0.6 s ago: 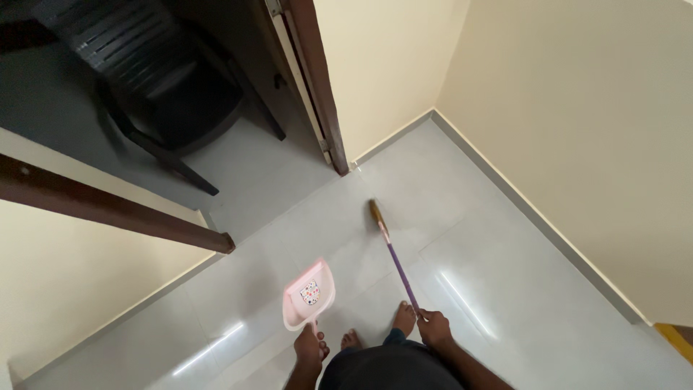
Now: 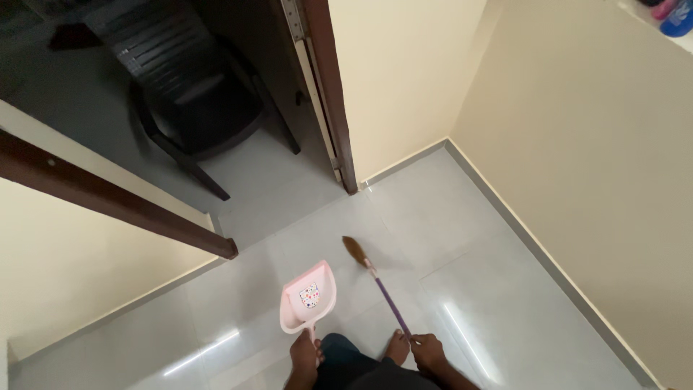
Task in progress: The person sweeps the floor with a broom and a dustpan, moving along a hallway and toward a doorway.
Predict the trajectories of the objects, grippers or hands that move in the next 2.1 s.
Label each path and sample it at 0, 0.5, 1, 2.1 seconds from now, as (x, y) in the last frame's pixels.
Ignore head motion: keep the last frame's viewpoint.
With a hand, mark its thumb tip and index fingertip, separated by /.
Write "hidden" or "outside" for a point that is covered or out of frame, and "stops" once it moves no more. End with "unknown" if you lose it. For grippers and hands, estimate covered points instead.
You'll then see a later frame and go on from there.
pink dustpan: (309, 298) (312, 292) (305, 261) (284, 241)
broom with purple handle: (378, 282) (367, 260) (378, 244) (344, 224)
left hand: (307, 327)/(318, 326) (308, 315)/(319, 319) (299, 280)/(309, 287) (274, 259)/(284, 263)
right hand: (408, 335)/(405, 337) (398, 325)/(396, 321) (390, 304)/(393, 300) (358, 287)/(361, 282)

